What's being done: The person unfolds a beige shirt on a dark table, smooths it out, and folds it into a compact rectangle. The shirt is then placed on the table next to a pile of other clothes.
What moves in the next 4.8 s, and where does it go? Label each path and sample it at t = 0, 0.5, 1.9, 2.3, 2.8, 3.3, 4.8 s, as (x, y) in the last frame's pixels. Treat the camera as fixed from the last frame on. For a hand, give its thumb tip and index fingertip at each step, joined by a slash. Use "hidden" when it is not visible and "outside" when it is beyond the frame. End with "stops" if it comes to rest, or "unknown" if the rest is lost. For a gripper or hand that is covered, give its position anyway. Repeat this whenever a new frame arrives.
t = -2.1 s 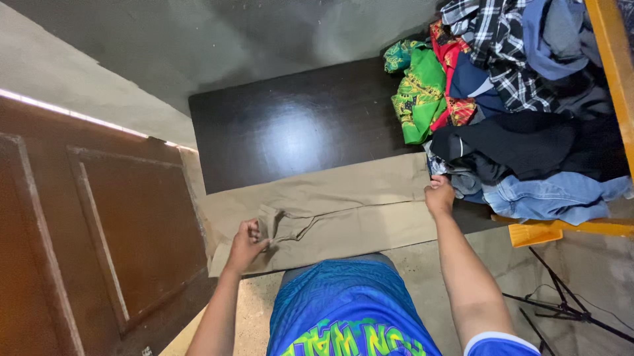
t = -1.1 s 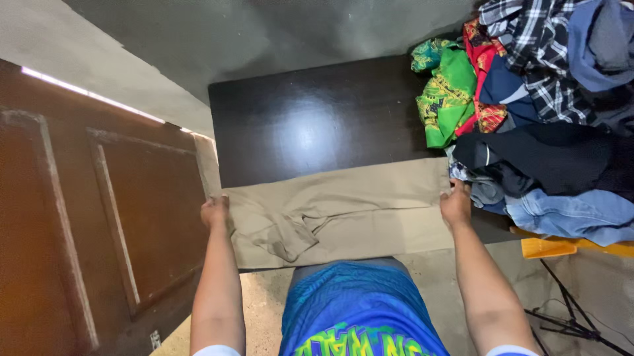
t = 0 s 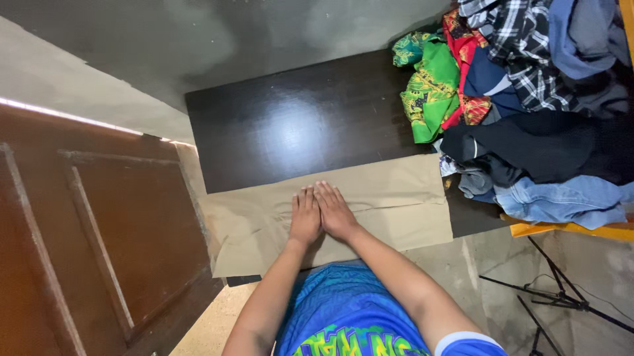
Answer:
beige shirt: (329, 215) (330, 210) (326, 201) (324, 203) (325, 206) (325, 204) (348, 214)
left hand: (321, 215)/(316, 190) (319, 211)/(316, 203) (352, 199)/(343, 175) (357, 200)/(345, 175) (389, 189)/(383, 166) (302, 179)/(276, 173) (255, 194)/(238, 177)
right hand: (320, 208)/(315, 189) (405, 194)/(415, 171) (369, 185)/(370, 163) (402, 170)/(414, 149) (404, 172)/(417, 150) (405, 172)/(418, 149) (371, 204)/(388, 181)

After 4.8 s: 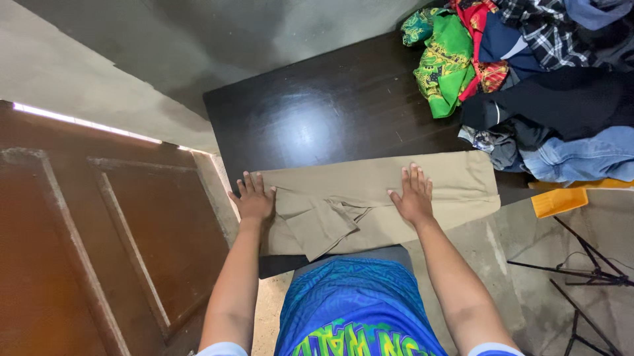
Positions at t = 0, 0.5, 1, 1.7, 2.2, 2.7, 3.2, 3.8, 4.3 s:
beige shirt: (367, 203) (365, 198) (360, 198) (359, 200) (358, 199) (363, 206) (338, 197) (336, 194) (333, 194)
left hand: (273, 189)/(255, 173) (308, 244)/(311, 236) (311, 240)/(309, 235) (292, 221)/(290, 221) (289, 230)/(285, 228) (315, 218)/(295, 193) (284, 206)/(262, 181) (322, 223)/(301, 201) (321, 222)/(299, 199)
right hand: (390, 192)/(405, 168) (348, 230)/(340, 220) (350, 217)/(342, 212) (338, 206)/(338, 194) (335, 206)/(336, 188) (323, 236)/(318, 208) (363, 219)/(377, 192) (337, 228)/(340, 199) (424, 211)/(441, 189)

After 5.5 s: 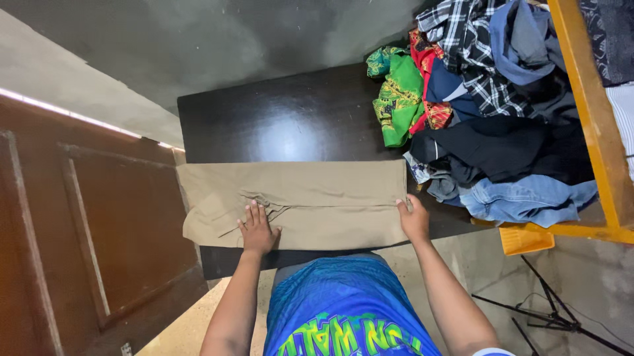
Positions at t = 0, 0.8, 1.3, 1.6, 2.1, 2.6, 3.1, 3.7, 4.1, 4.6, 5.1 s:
beige shirt: (297, 205) (286, 200) (276, 203) (273, 204) (272, 206) (272, 206) (270, 206) (270, 207) (270, 205) (270, 205) (270, 213)
left hand: (281, 228)/(260, 204) (307, 196)/(319, 203) (291, 214)/(293, 197) (286, 217)/(287, 200) (282, 221)/(281, 202) (282, 233)/(269, 206) (279, 235)/(265, 209) (275, 212)/(262, 204) (285, 195)/(278, 199) (278, 191)/(279, 188) (277, 183)/(271, 181)
right hand: (398, 200)/(408, 194) (309, 238)/(307, 214) (351, 231)/(348, 219) (350, 231)/(359, 211) (340, 245)/(345, 220) (342, 242)/(345, 219) (342, 241)/(344, 219) (344, 242)/(345, 217) (345, 240)/(346, 216) (343, 235)/(348, 210) (318, 202)/(324, 178)

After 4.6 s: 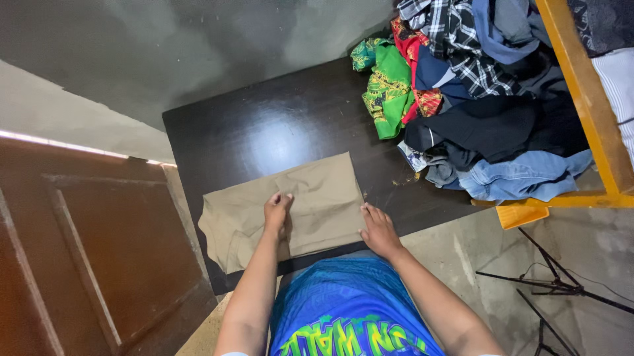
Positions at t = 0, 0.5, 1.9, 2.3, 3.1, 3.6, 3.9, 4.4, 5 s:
left hand: (289, 195)/(289, 191) (286, 187)/(279, 186) (295, 188)/(285, 181) (339, 191)/(323, 173) (334, 205)/(336, 190) (311, 223)/(288, 199) (308, 222)/(279, 201) (326, 221)/(320, 201) (305, 237)/(287, 217)
right hand: (361, 231)/(363, 206) (332, 201)/(335, 177) (328, 189)/(333, 165) (331, 189)/(333, 167) (335, 191)/(331, 168) (331, 188)/(333, 163) (334, 189)/(335, 166) (328, 214)/(325, 192) (327, 216)/(325, 192)

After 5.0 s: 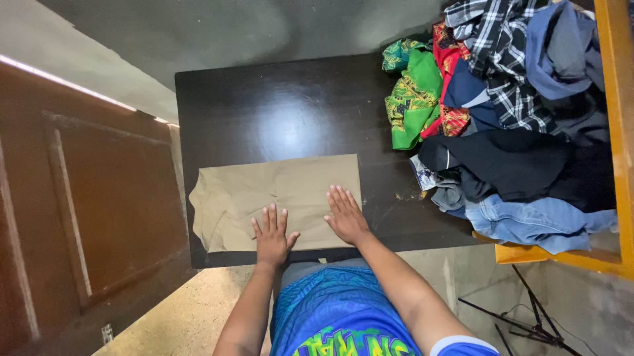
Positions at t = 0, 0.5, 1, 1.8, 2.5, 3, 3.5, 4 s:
left hand: (298, 233)/(284, 209) (287, 228)/(263, 213) (327, 233)/(323, 208) (309, 225)/(302, 202) (298, 206)/(279, 186) (313, 201)/(301, 177) (284, 216)/(278, 197) (286, 225)/(285, 198)
right hand: (325, 217)/(329, 192) (348, 214)/(358, 188) (332, 234)/(333, 206) (350, 219)/(360, 193) (346, 213)/(357, 188) (328, 197)/(334, 172) (360, 209)/(370, 189) (360, 201)/(371, 191)

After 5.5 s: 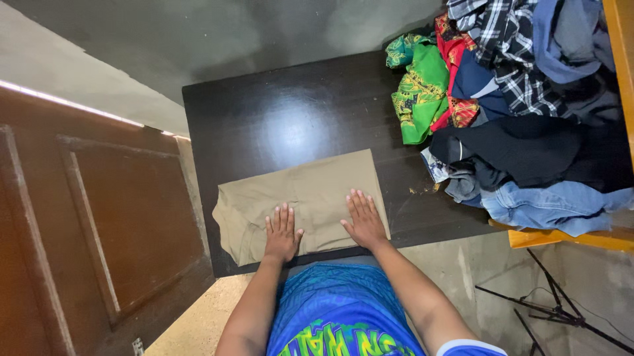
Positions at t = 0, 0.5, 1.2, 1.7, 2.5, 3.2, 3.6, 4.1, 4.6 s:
left hand: (301, 231)/(290, 208) (317, 228)/(297, 217) (321, 219)/(325, 213) (315, 220)/(315, 219) (323, 217)/(328, 216) (320, 221)/(321, 220) (318, 217)/(319, 218) stops
right hand: (341, 221)/(349, 195) (348, 236)/(348, 217) (387, 223)/(395, 211) (353, 235)/(354, 217) (338, 263)/(341, 249) (362, 247)/(367, 234) (358, 263)/(359, 256) (350, 213)/(362, 188) (345, 212)/(355, 185)

